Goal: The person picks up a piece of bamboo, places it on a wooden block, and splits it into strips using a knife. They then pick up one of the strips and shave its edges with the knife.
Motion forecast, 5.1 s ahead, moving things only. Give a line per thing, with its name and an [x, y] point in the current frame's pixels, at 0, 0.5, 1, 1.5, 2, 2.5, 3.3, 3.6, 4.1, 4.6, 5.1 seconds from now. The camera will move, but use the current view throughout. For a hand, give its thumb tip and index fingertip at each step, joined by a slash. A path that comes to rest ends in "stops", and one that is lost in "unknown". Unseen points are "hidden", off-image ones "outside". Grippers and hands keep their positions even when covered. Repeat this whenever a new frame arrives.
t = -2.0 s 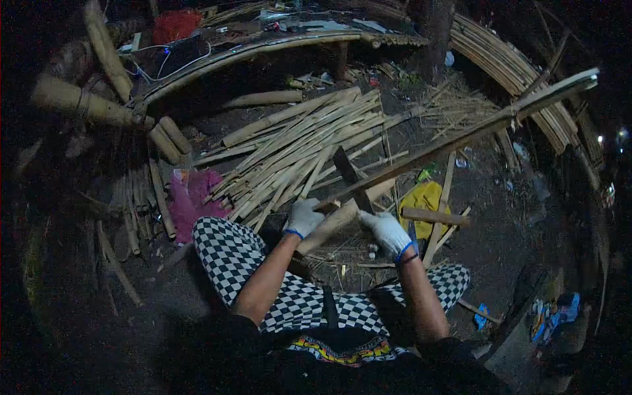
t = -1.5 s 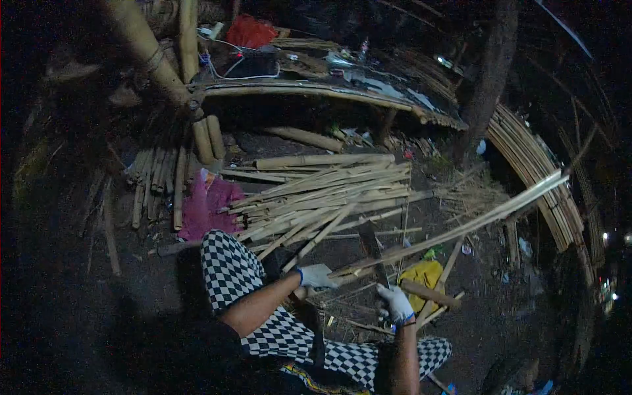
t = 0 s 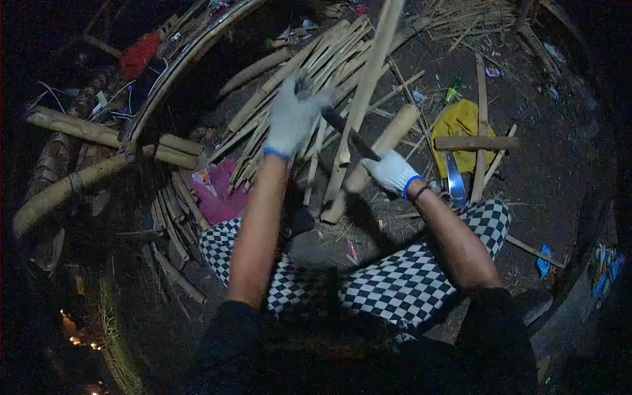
long dark knife: [354, 138] [359, 157] [363, 177] [348, 167] [352, 174] [346, 177] [371, 164] [381, 165] [341, 144] [337, 161] [363, 174]
wide pale bamboo strip: [367, 84] [330, 71] [324, 66] [346, 57] [362, 69] [340, 89] [279, 114] [195, 141] [164, 182] [187, 193] [139, 177]
left hand: [331, 97]/[301, 77] [323, 28]/[299, 30] [325, 46]/[315, 75] [358, 52]/[341, 76] [384, 82]/[368, 109] [370, 106]/[364, 125] outside/[247, 33] [104, 85]/[137, 92] unknown
right hand: [363, 162]/[376, 172] [363, 169]/[371, 171] [352, 171]/[355, 178] [346, 178]/[349, 179] [348, 182]/[355, 185] [350, 184]/[358, 185] [382, 174]/[386, 169] [390, 169]/[395, 166] [361, 178]/[362, 176] [357, 190]/[362, 188] [357, 185]/[364, 198]

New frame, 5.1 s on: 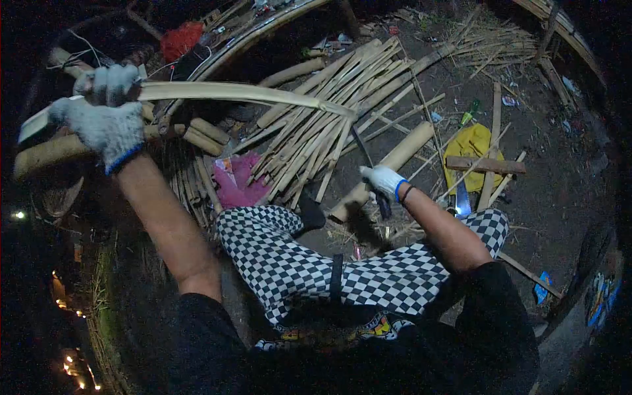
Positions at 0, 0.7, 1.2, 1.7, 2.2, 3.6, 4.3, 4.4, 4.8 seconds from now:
long dark knife: [367, 161] [401, 161] [340, 153] [253, 163] [241, 158] [267, 155] [264, 152] stops
wide pale bamboo strip: [202, 91] [237, 139] [247, 158] [232, 168] [226, 167] [257, 164] stops
short thick bamboo tube: [385, 166] [385, 166] [385, 166] [383, 161] [383, 170] [476, 109] stops
brown wooden block: [485, 165] [485, 165] [485, 165] [485, 165] [485, 165] [483, 165] [495, 116] [502, 121] [494, 141]
left hand: [49, 106]/[90, 83] [246, 127]/[259, 133] [313, 169]/[319, 171] [264, 158]/[265, 165] [247, 165]/[251, 165] [273, 157]/[278, 156] stops
right hand: [361, 169]/[366, 183] [396, 156]/[391, 160] [353, 170]/[351, 168] [345, 161]/[364, 164] [359, 179]/[389, 189] [457, 154]/[457, 169] [507, 115]/[497, 107] [515, 119]/[505, 111] [462, 147]/[470, 153]

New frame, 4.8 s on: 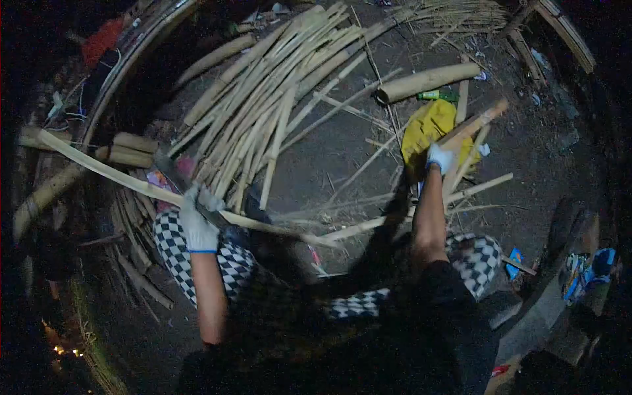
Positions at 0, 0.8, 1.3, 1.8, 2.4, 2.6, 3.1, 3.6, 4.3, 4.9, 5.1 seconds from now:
long dark knife: [184, 184] [172, 232] [176, 231] [181, 225] [162, 159] [202, 120] [264, 82] [275, 83] [310, 103] [270, 118] [271, 119]
wide pale bamboo strip: [178, 199] [182, 234] [181, 237] [186, 230] [167, 163] [173, 121] [223, 64] [202, 63] [175, 98] [183, 111] [183, 106]
brown wooden block: [470, 127] [340, 147] [345, 144] [345, 144] [350, 138] stops
left hand: [193, 186]/[198, 187] [161, 212]/[165, 216] [166, 217]/[169, 211] [174, 211]/[179, 208] [155, 145]/[160, 143] [200, 105]/[205, 103] [265, 74]/[269, 87] [202, 42]/[204, 41] [175, 79]/[185, 80] [177, 88]/[187, 88] [178, 84]/[190, 83]
right hand: [432, 132]/[440, 138] [299, 154]/[302, 154] [305, 167]/[307, 167] [338, 145]/[336, 139] [300, 132]/[308, 129] [286, 123]/[290, 120] [283, 121]/[291, 104] [283, 114]/[291, 113] [312, 132]/[323, 135] [283, 159]/[293, 149] [283, 160]/[293, 150]

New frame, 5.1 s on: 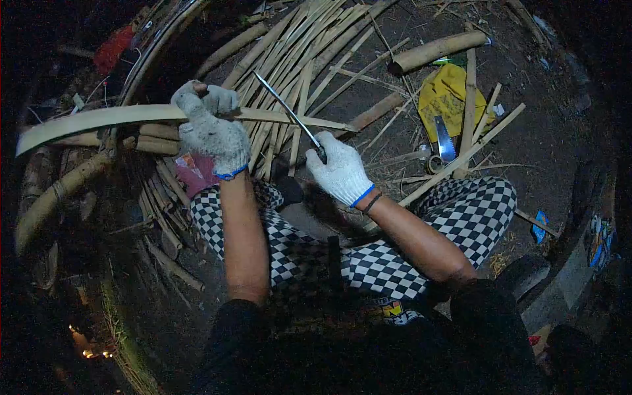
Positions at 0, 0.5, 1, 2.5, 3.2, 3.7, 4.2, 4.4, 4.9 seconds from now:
long dark knife: [290, 114] [260, 105] [269, 113] [291, 115] [304, 126] [285, 133] [325, 132] [316, 126] [303, 121]
wide pale bamboo strip: [197, 114] [198, 128] [187, 149] [190, 155] [189, 166] [187, 167] [186, 181] [177, 183] [187, 142]
left hand: [187, 91]/[200, 88] [201, 103]/[218, 110] [169, 113]/[197, 124] [158, 128]/[194, 149] [145, 155]/[181, 168] [146, 157]/[175, 172] [137, 174]/[173, 186] [126, 175]/[169, 185] [134, 124]/[172, 145]
right hand: [313, 153]/[320, 141] [305, 158]/[304, 142] [310, 157]/[314, 147] [317, 154]/[318, 144] [325, 157]/[327, 150] [326, 157]/[327, 150] [347, 156]/[349, 152] [342, 153]/[345, 147] [333, 147]/[334, 140]

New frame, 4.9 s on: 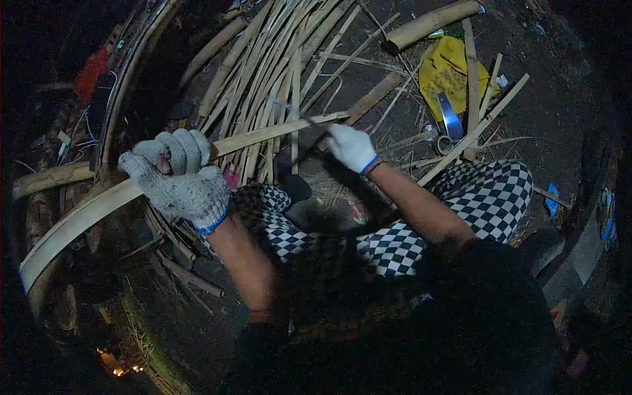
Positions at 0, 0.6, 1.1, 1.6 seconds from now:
long dark knife: [301, 116] [321, 114] [298, 118] [268, 125]
wide pale bamboo strip: [178, 166] [175, 181] [168, 179] [171, 174]
left hand: [120, 159]/[163, 172] [114, 177]/[158, 191] [110, 177]/[147, 189] [116, 169]/[147, 183]
right hand: [335, 138]/[335, 131] [336, 137]/[336, 128] [328, 138]/[327, 133] [316, 140]/[317, 133]

